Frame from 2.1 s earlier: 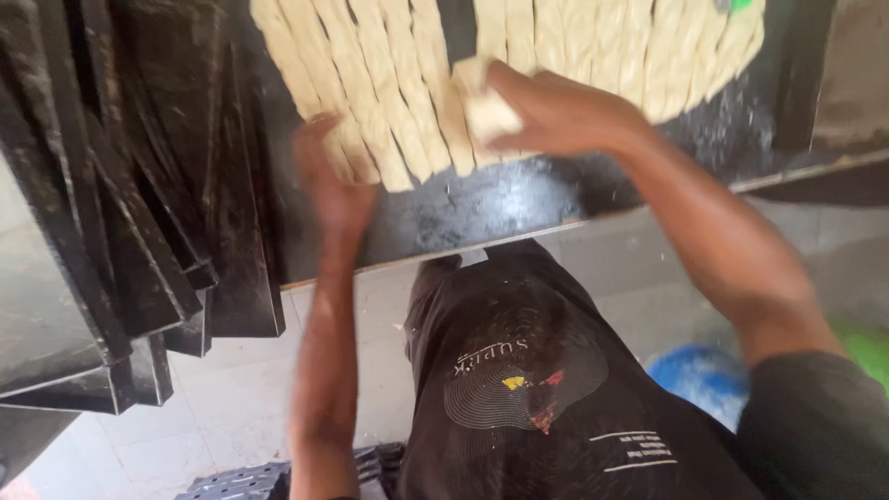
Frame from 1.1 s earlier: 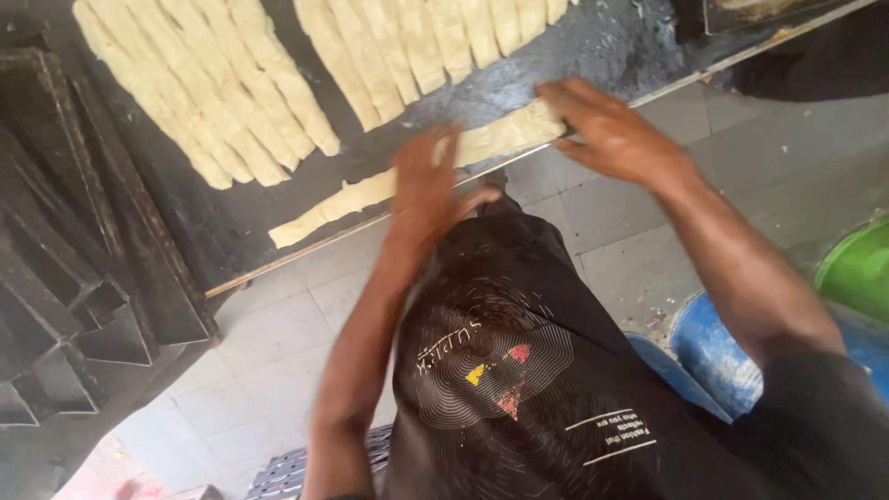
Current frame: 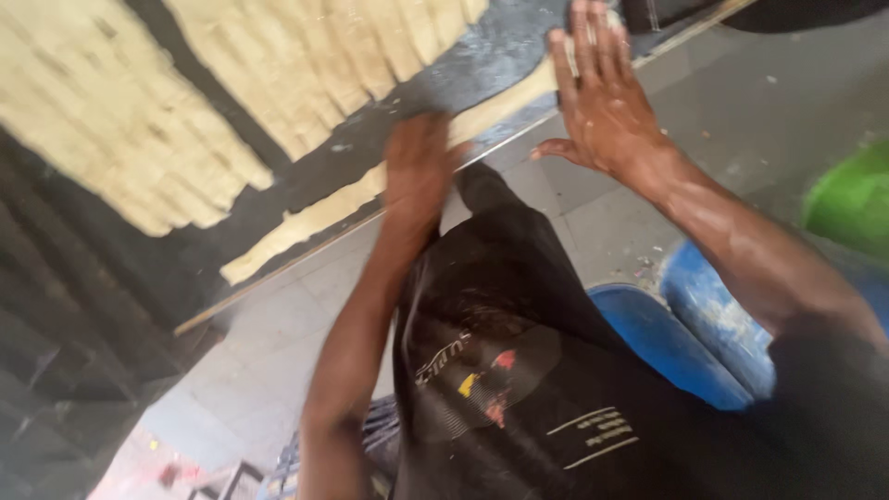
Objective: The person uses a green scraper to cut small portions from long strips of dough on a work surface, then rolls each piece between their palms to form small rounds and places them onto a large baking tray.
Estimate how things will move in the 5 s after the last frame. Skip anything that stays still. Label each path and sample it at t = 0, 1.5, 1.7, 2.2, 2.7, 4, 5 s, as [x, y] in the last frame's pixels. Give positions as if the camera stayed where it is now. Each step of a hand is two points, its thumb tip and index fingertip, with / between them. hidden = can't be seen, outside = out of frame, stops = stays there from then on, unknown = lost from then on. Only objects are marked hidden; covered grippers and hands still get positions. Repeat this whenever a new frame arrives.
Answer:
green dough scraper: hidden hidden hidden hidden hidden [427, 153] [537, 91]
long dough strip: [451, 135] [587, 105] [606, 92] [569, 120] stops
small dough piece: hidden hidden hidden hidden hidden [380, 252] [394, 278]
left hand: [469, 146]/[448, 116] [441, 202]/[428, 167] [441, 191]/[436, 159] [388, 257]/[345, 218] [393, 248]/[350, 213] [386, 268]/[368, 237] [405, 283]/[391, 256]
right hand: [528, 153]/[558, 30] [481, 228]/[477, 132] [485, 236]/[475, 133] [401, 190]/[377, 130] outside [442, 130]/[425, 108] [542, 71]/[544, 38]

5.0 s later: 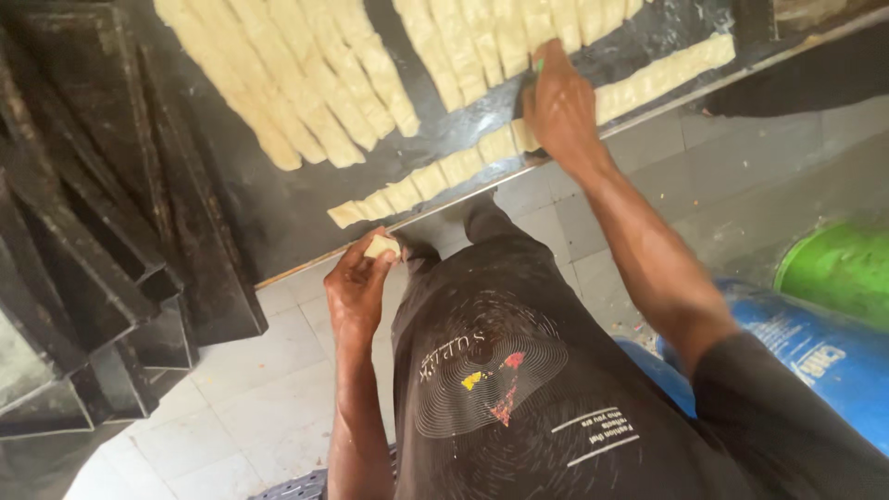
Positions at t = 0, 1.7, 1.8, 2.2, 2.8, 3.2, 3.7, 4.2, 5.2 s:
green dough scraper: [536, 68] hidden [397, 41] stops
small dough piece: [382, 247] [398, 212] [417, 207] [402, 226] [312, 146] [347, 146] [425, 165] [434, 176] [486, 16]
left hand: [393, 252]/[382, 227] [403, 221]/[387, 192] [421, 221]/[406, 193] [402, 232]/[388, 209] [323, 154]/[301, 136] [350, 144]/[334, 131] [426, 179]/[417, 135] [435, 193]/[427, 161] [468, 79]/[496, 26]

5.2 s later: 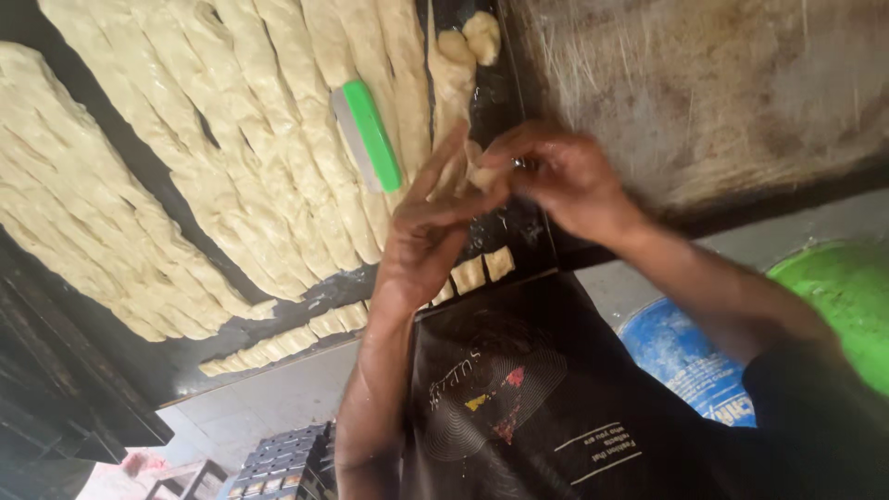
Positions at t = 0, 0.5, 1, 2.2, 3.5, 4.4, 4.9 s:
small dough piece: [499, 262] [499, 262] [499, 262] [439, 328] [454, 302] hidden hidden
left hand: [468, 217]/[494, 186] [360, 268]/[365, 250] [495, 275]/[492, 252] [469, 267]/[471, 239] [464, 278]/[462, 251] [362, 256]/[371, 245] [470, 284]/[473, 266]

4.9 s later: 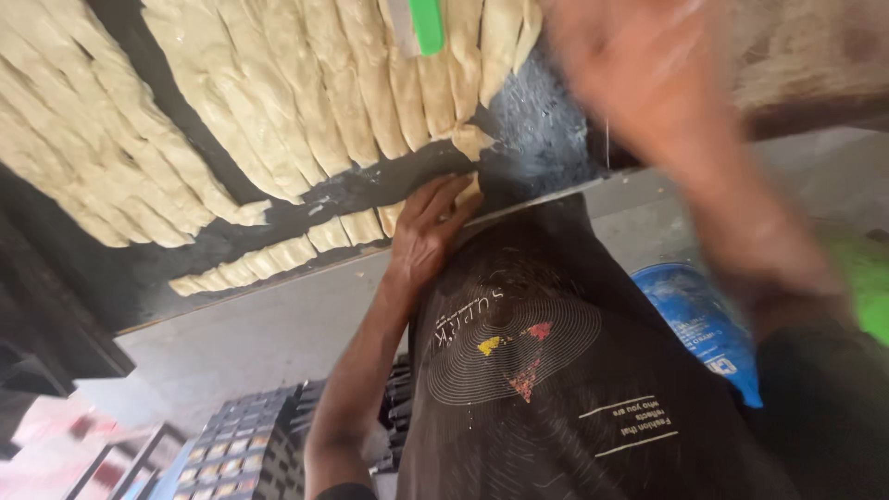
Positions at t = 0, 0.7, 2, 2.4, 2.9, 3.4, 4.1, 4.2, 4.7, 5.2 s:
small dough piece: [468, 190] [435, 217] [441, 253] [491, 161] hidden hidden hidden hidden hidden hidden
small dough piece: hidden hidden hidden hidden [410, 220] [396, 226] [379, 232] [376, 225] [392, 259] [391, 262]
left hand: [473, 217]/[479, 191] [430, 213]/[429, 184] [445, 231]/[441, 200] [471, 184]/[496, 144] [357, 175]/[362, 162] [412, 211]/[420, 193] [381, 239]/[386, 208] [383, 230]/[381, 197] [407, 245]/[409, 214] [410, 262]/[398, 231]
right hand: [552, 46]/[545, 40] [475, 251]/[473, 231] [466, 231]/[447, 193] [486, 193]/[492, 169] unknown

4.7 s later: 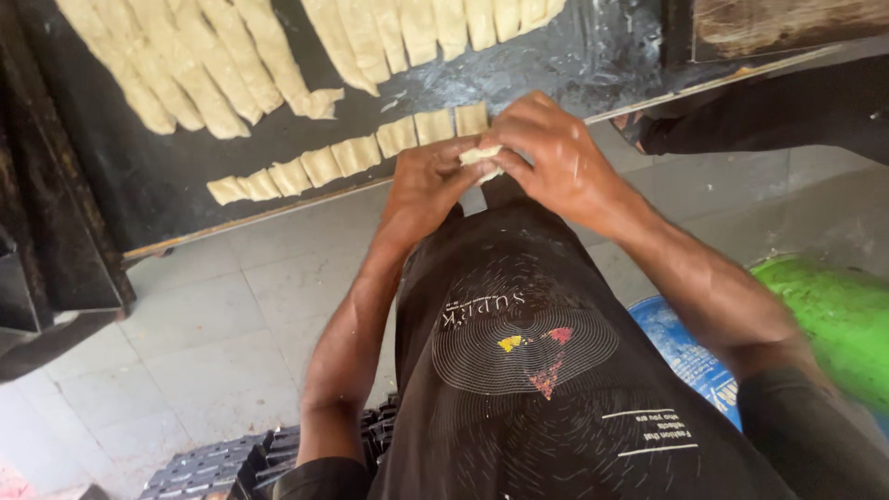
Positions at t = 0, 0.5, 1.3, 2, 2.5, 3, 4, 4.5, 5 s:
small dough piece: [481, 160] [491, 148] outside hidden hidden hidden hidden hidden hidden
small dough piece: [471, 119] [471, 119] [471, 119] [440, 150] [486, 188] [485, 171] [495, 151] [654, 25] hidden
small dough piece: hidden hidden hidden hidden [439, 148] [439, 148] hidden hidden [395, 208]
left hand: [485, 164]/[490, 131] [500, 165]/[496, 122] [454, 69]/[473, 47] [425, 158]/[435, 148] [482, 189]/[482, 168] [479, 174]/[485, 139] [489, 158]/[493, 129] [533, 123]/[541, 82] [403, 223]/[409, 215]
right hand: [493, 159]/[484, 133] [510, 161]/[503, 131] outside [601, 31]/[600, 17] [600, 33]/outside [502, 170]/[500, 141] [507, 194]/[503, 154] [696, 37]/[685, 21] outside

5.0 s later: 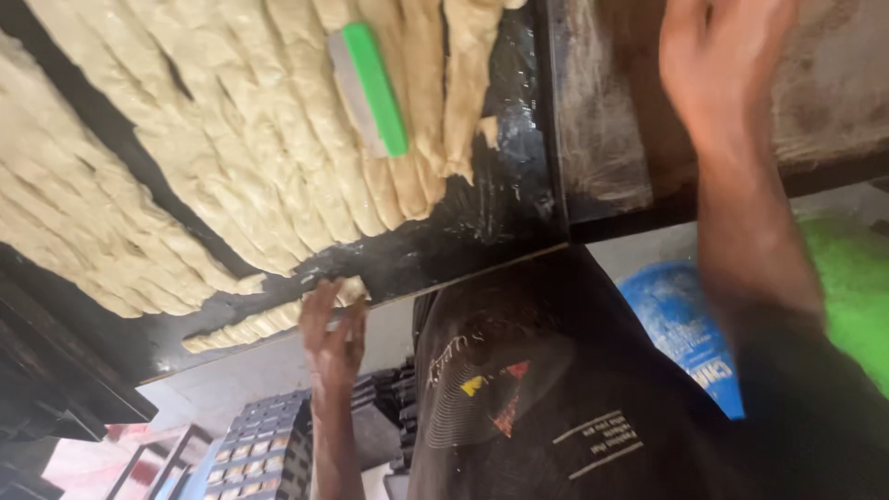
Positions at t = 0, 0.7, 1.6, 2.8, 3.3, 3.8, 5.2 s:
small dough piece: [350, 290] [411, 246] [413, 259] [453, 240] [516, 55] hidden hidden
small dough piece: [312, 336] [312, 336] [312, 336] [312, 336] [312, 336] [260, 309] [365, 283]
left hand: [359, 306]/[363, 298] [412, 266]/[407, 236] [393, 320]/[372, 268] [423, 298]/[433, 282] [266, 323]/[259, 310] [294, 283]/[291, 275] [386, 271]/[380, 237]
right hand: outside [505, 135]/[513, 120] [407, 293]/[400, 277] [458, 272]/[450, 248] [540, 118]/[580, 49] unknown

